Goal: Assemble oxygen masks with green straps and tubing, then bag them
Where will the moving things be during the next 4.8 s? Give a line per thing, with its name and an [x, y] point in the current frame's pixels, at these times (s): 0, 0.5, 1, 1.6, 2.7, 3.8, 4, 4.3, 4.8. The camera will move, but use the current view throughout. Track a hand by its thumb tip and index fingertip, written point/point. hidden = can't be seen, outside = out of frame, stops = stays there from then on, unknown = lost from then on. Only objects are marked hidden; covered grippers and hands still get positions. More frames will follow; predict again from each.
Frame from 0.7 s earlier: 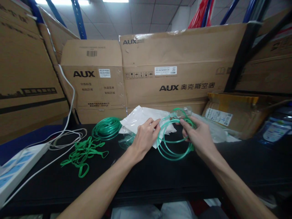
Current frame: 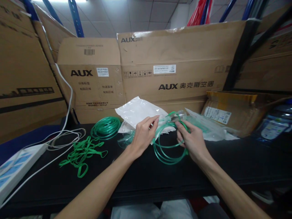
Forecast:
oxygen mask with coiled green tubing: [170, 137] [168, 139] [164, 143] [166, 142] [164, 133] [182, 140] [185, 144] [186, 148] [186, 150]
white and clear packaging bag: [141, 114] [138, 111] [144, 108] [151, 105] [149, 98] [185, 108] [185, 114] [182, 121] [176, 125]
left hand: [158, 121]/[161, 118] [160, 121]/[162, 117] [161, 121]/[164, 118] [164, 122]/[168, 117] [165, 127]/[173, 119] [190, 135]/[195, 124] [179, 135]/[180, 129] [174, 138]/[174, 139] [174, 141]/[175, 144]
right hand: [175, 121]/[174, 126] [170, 127]/[167, 127] [168, 135]/[162, 134] [169, 131]/[164, 126] [168, 129]/[166, 122] [192, 131]/[188, 128] [195, 136]/[189, 133] [195, 140]/[191, 138] [194, 140]/[190, 135]

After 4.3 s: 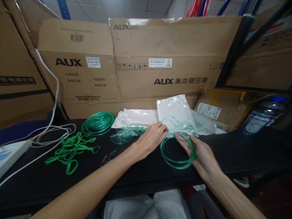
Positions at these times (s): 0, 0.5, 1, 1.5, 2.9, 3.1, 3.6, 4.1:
oxygen mask with coiled green tubing: [178, 142] [178, 144] [178, 145] [176, 143] [179, 133] [180, 131] [176, 120] [182, 123]
white and clear packaging bag: [176, 116] [169, 120] [163, 122] [168, 125] [174, 124] [174, 124] [176, 117] [184, 126]
left hand: [167, 132]/[168, 134] [167, 135]/[168, 138] [175, 137]/[176, 133] [176, 135]/[178, 135] [179, 134]/[181, 133] [180, 135]/[182, 134] [186, 142]/[187, 140] [190, 143]/[188, 143]
right hand: [187, 135]/[183, 132] [186, 134]/[182, 130] [185, 135]/[182, 131] [180, 137]/[178, 131] [181, 139]/[180, 138] [178, 138]/[179, 136] [177, 138]/[183, 137] [178, 122]/[177, 123]

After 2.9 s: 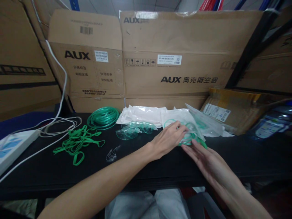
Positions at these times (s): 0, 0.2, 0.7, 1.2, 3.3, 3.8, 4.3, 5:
oxygen mask with coiled green tubing: [186, 133] [187, 131] [184, 120] [189, 123] [207, 112] stops
white and clear packaging bag: [181, 123] [181, 123] [184, 117] [192, 126] [213, 115] stops
left hand: [187, 133]/[188, 133] [188, 134]/[189, 134] [193, 142]/[194, 140] [198, 144]/[195, 143] unknown
right hand: [189, 139]/[187, 137] [186, 137]/[187, 135] [185, 137]/[190, 137] [186, 122]/[184, 123] unknown

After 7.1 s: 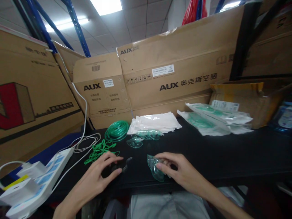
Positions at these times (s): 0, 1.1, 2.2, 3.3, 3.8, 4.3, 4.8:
metal nose clip: hidden [124, 164] [130, 159] [150, 147] [152, 156] stops
left hand: [121, 168]/[124, 160] [118, 166]/[122, 167] [130, 157]/[130, 157] [152, 151]/[152, 146] [152, 154]/[153, 154] [152, 156]/[152, 153] [151, 156]/[151, 152]
right hand: [156, 165]/[153, 162] [156, 165]/[153, 162] [157, 165]/[153, 161] [158, 160]/[156, 160] stops

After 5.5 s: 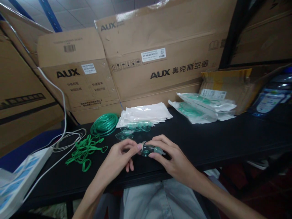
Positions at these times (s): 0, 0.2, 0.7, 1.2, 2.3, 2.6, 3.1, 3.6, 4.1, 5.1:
translucent green oxygen mask: [150, 150] [152, 152] [154, 151] [156, 155] [154, 158] [154, 158] [157, 162] [158, 163] [159, 168] [157, 168]
metal nose clip: [143, 146] [145, 145] [149, 147] [151, 150] [150, 155] [151, 156] [153, 158] [154, 159] [154, 161] [152, 164]
left hand: [142, 145]/[139, 150] [145, 144]/[145, 151] [146, 149]/[147, 155] [148, 153]/[149, 158] [149, 161]/[150, 164] [149, 161]/[150, 163] [152, 162]/[153, 167] [153, 161]/[152, 171] [152, 162]/[148, 173] [153, 163]/[152, 171]
right hand: [149, 154]/[143, 148] [148, 157]/[144, 147] [154, 154]/[152, 143] [155, 149]/[151, 150] [153, 157]/[151, 157] [154, 159]/[150, 158] [156, 157]/[153, 158] [157, 155]/[154, 159] [157, 158]/[157, 164] [155, 155]/[154, 163]

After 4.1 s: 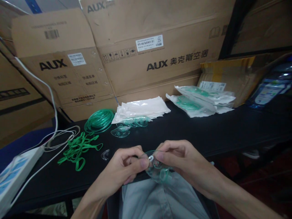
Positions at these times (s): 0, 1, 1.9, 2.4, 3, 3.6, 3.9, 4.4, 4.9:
translucent green oxygen mask: [157, 167] [155, 166] [155, 148] [155, 151] [149, 165] [146, 154] [148, 155] [147, 159] [145, 152]
metal nose clip: [151, 159] [149, 162] [151, 147] [154, 152] [150, 159] [145, 148] [149, 151] [148, 151] [144, 147]
left hand: [149, 160]/[146, 171] [150, 161]/[150, 169] [153, 156]/[156, 160] [144, 158]/[152, 157] [146, 157]/[147, 153] [138, 150]/[141, 151] [143, 153]/[146, 154] [143, 154]/[144, 157] [139, 150]/[144, 151]
right hand: [154, 157]/[155, 162] [153, 152]/[152, 161] [154, 158]/[149, 143] [153, 165]/[149, 147] [152, 175]/[145, 156] [153, 163]/[149, 155] [157, 155]/[156, 167] [155, 155]/[154, 166] [155, 154]/[150, 159]

